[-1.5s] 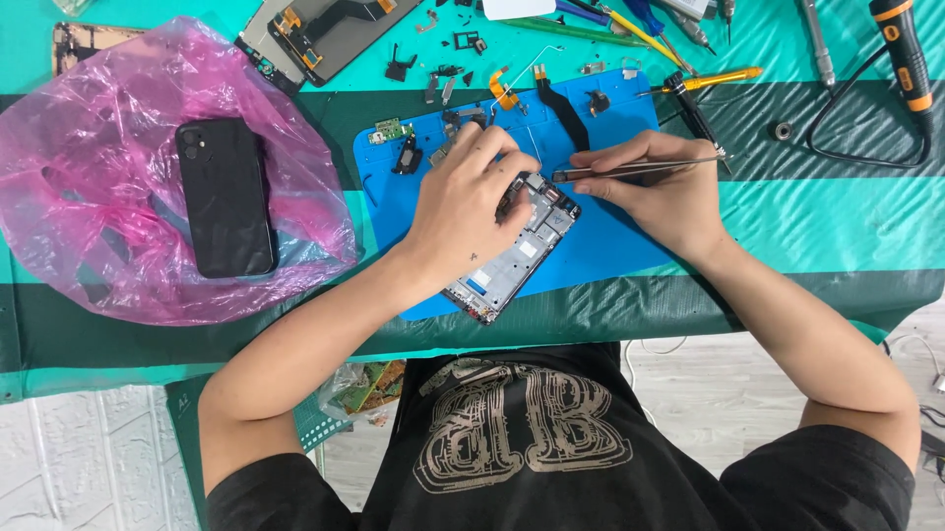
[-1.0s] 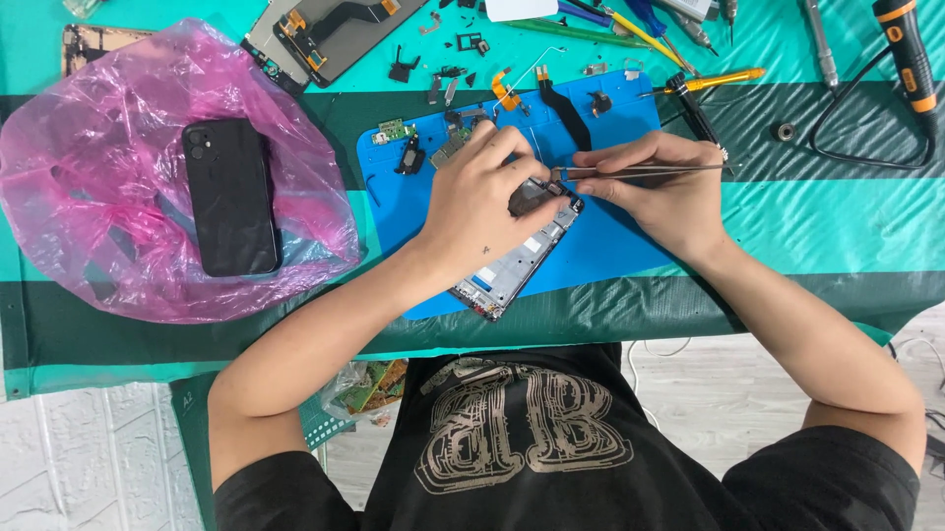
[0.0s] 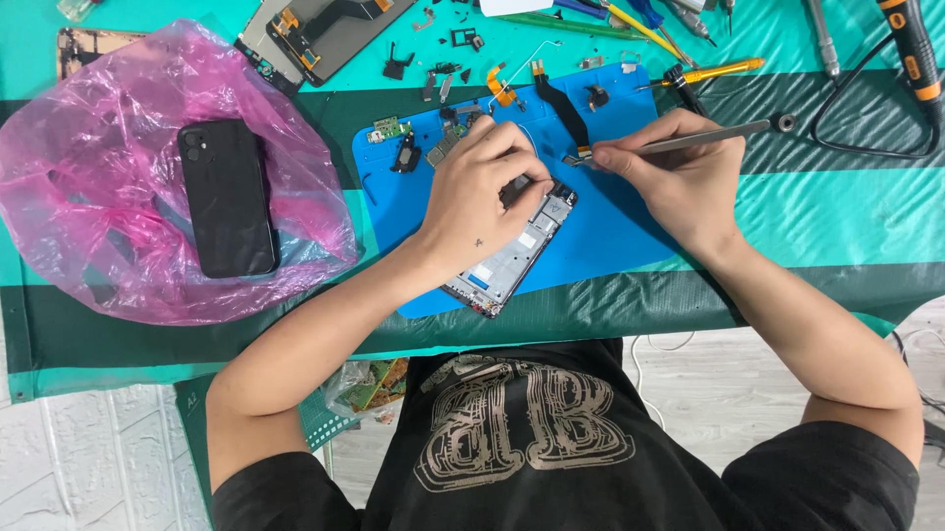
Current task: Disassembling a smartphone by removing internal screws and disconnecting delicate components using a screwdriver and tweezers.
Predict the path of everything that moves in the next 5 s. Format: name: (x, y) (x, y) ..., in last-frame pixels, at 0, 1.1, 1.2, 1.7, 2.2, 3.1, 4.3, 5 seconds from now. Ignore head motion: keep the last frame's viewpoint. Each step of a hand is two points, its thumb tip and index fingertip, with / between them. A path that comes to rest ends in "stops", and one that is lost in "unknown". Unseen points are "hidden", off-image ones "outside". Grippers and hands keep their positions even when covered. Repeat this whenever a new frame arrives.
metal tweezers: (676, 143) (665, 145) (664, 145) (664, 144) (666, 140) (622, 188) (562, 228) (591, 217)
tiny rectangular phone component: (570, 159) (568, 164) (567, 164) (566, 165) (570, 167) (565, 196) hidden hidden
left hand: (545, 177)/(541, 188) (536, 156)/(526, 177) (536, 157)/(525, 180) (528, 156)/(520, 174) (510, 147)/(515, 161) (532, 173)/(523, 180) (553, 170)/(542, 185) (538, 169)/(533, 161)
right hand: (593, 149)/(617, 148) (581, 156)/(601, 151) (582, 155)/(602, 150) (581, 156)/(601, 151) (590, 157)/(624, 134) (603, 178)/(596, 181) (544, 220)/(537, 196) (564, 201)/(566, 195)

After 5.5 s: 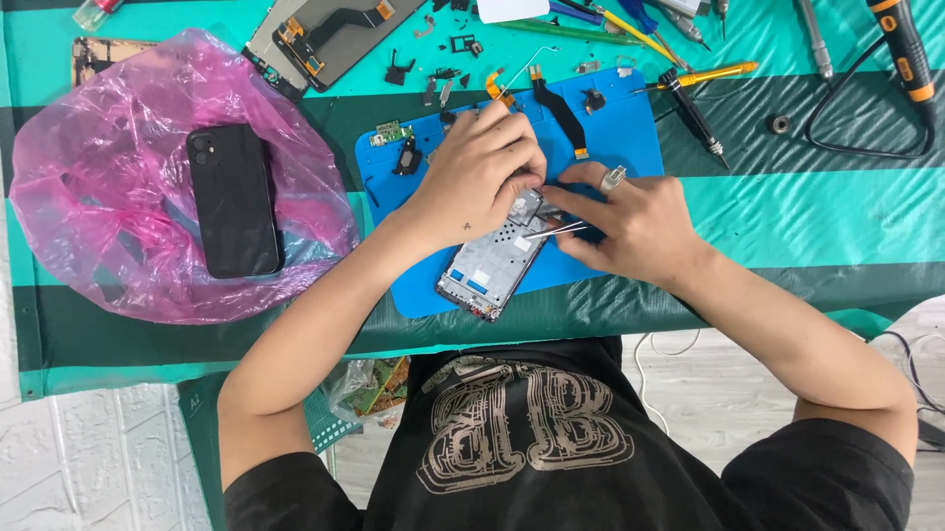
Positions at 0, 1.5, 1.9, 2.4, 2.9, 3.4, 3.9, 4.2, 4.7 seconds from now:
metal tweezers: (569, 226) (563, 240) (659, 135) (750, 59) (763, 81) (653, 164) (657, 150) stops
tiny rectangular phone component: hidden hidden hidden (593, 181) (626, 168) (540, 117) (569, 170) (573, 171) (584, 188)
left hand: (536, 169)/(532, 176) (546, 187)/(538, 195) (514, 139)/(516, 129) (594, 189)/(591, 175) (634, 177)/(629, 177) (532, 120)/(545, 106) (568, 184)/(582, 154) (569, 183)/(586, 152) (578, 193)/(582, 194)
right hand: (550, 237)/(542, 194) (555, 221)/(544, 200) (622, 139)/(615, 135) (716, 26)/(687, 19) (690, 70)/(675, 48) (623, 154)/(622, 92) (576, 177)/(568, 170) (577, 178)/(572, 174) (586, 186)/(584, 183)

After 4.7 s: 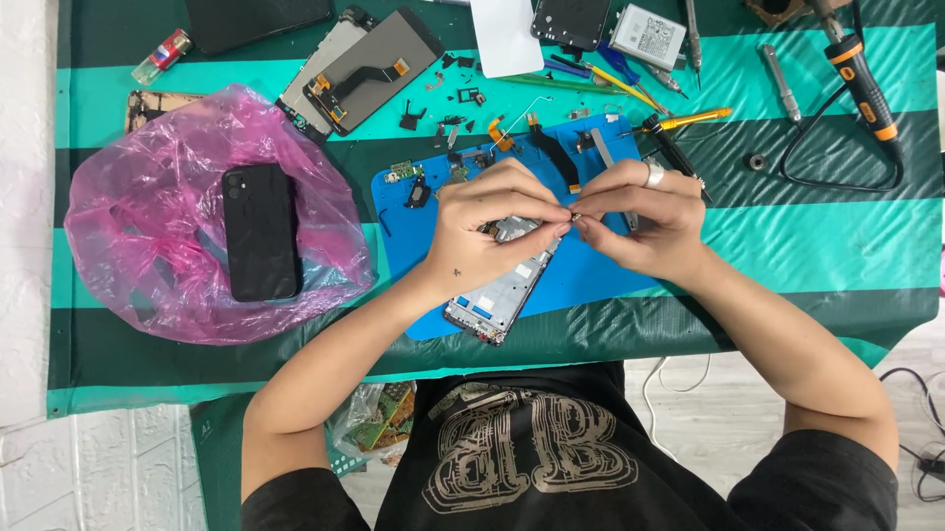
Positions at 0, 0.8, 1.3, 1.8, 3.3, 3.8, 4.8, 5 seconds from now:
metal tweezers: (614, 173) (614, 173) (614, 173) (614, 173) (614, 173) (614, 173) (660, 147) (663, 144)
tiny rectangular phone component: (574, 215) (568, 208) (570, 209) (572, 228) (576, 221) (558, 201) stops
left hand: (568, 219)/(572, 220) (557, 206)/(567, 208) (562, 214)/(570, 198) (569, 228)/(576, 222) (571, 224)/(576, 214) (561, 210)/(568, 190) (569, 210)/(558, 200) (567, 212)/(556, 199)
right hand: (577, 214)/(575, 211) (570, 214)/(569, 210) (574, 211)/(573, 208) (573, 226)/(570, 224) (582, 216)/(583, 216) (596, 179)/(601, 174) (640, 162)/(666, 138) (650, 162)/(671, 136)

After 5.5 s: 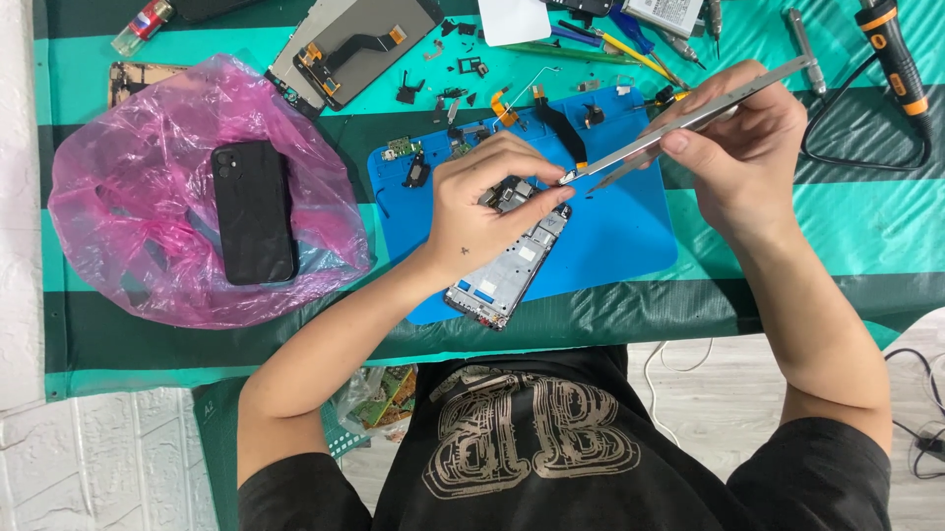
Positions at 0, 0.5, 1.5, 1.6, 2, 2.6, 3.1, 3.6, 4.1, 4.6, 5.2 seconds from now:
metal tweezers: (688, 119) (687, 126) (681, 131) (690, 126) (626, 172) (605, 158) stops
tiny rectangular phone component: (567, 180) (567, 177) (566, 175) (563, 165) (545, 150) (572, 186) (577, 221) (581, 222) (579, 228) (581, 232) (570, 212)
left hand: (573, 192)/(561, 179) (570, 188)/(562, 177) (570, 182)/(559, 177) (562, 176)/(553, 170) (542, 151)/(543, 141) (564, 185)/(576, 182) (570, 201)/(580, 212) (578, 216)/(581, 218) (572, 222)/(574, 230) (565, 229)/(572, 244) (552, 223)/(562, 232)
right hand: (665, 138)/(693, 113) (661, 134)/(689, 120) (655, 133)/(686, 124) (668, 122)/(692, 125) (607, 172)/(610, 153) (576, 188)/(576, 183) (579, 213)/(585, 226) (579, 219)/(589, 225) (581, 217)/(592, 234) (583, 226)/(591, 235) (576, 216)/(570, 217)

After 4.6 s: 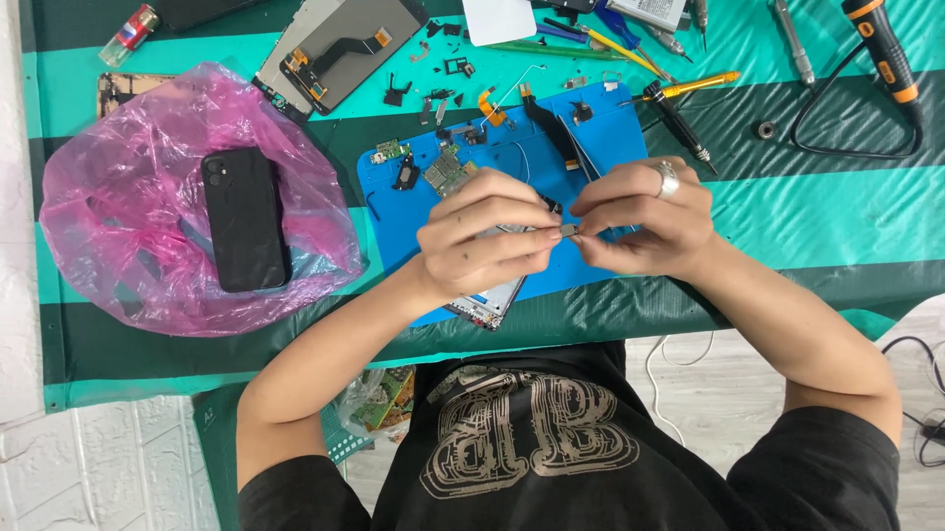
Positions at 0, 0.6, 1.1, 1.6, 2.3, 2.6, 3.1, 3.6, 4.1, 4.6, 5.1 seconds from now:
tiny rectangular phone component: (569, 230) (557, 210) (566, 199) (572, 214) (570, 202) (568, 196) (564, 214) (566, 215) (532, 151) (528, 156) (554, 178)
left hand: (552, 228)/(559, 243) (538, 222)/(549, 231) (560, 202)/(565, 204) (565, 213)/(571, 217) (564, 199)/(569, 203) (561, 200)/(566, 201) (557, 213)/(562, 224) (560, 225)/(564, 231) (530, 160)/(519, 150) (532, 167)/(515, 138) (549, 183)/(541, 157)
right hand: (571, 225)/(579, 233) (564, 214)/(558, 216) (569, 203)/(566, 202) (574, 219)/(579, 222) (576, 205)/(571, 207) (569, 198)/(572, 193) (568, 204)/(569, 209) (572, 196)/(578, 211) (616, 121)/(613, 144) (660, 111)/(680, 97) (560, 198)/(559, 178)

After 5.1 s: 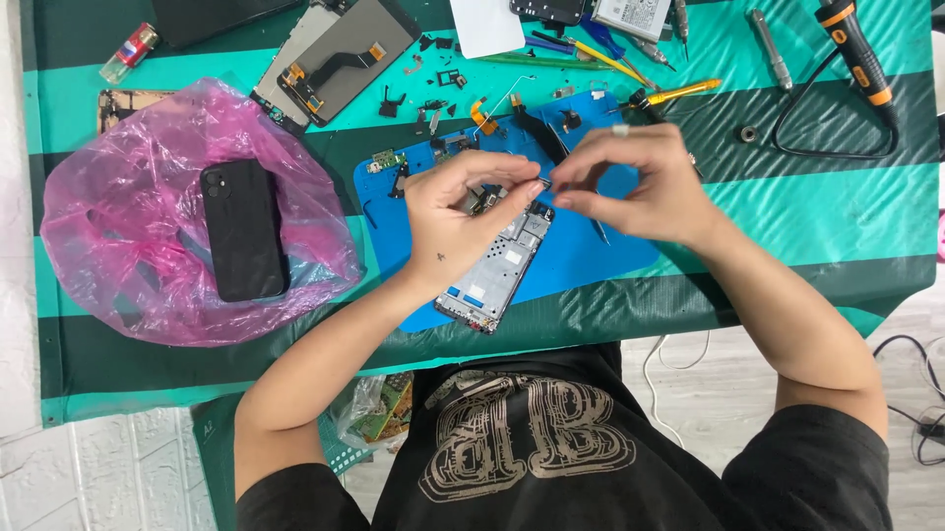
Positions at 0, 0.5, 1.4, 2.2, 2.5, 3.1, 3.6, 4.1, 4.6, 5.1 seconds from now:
tiny rectangular phone component: (545, 181) (555, 189) (557, 199) (542, 188) (533, 195) (547, 189) (548, 187) hidden hidden hidden
left hand: (541, 187)/(532, 161) (545, 193)/(548, 171) (551, 208)/(553, 192) (539, 190)/(544, 184) (529, 189)/(540, 186) (536, 190)/(541, 181) (539, 186)/(547, 177) (547, 188)/(559, 186) (535, 182)/(550, 182) (525, 173)/(538, 166)
right hand: (552, 201)/(550, 182) (553, 193)/(557, 188) (555, 198)/(567, 215) (545, 192)/(546, 201) (535, 197)/(538, 204) (545, 197)/(554, 181) (548, 194)/(550, 189) (546, 195)/(551, 194) (544, 187)/(544, 174) (696, 66)/(694, 67)

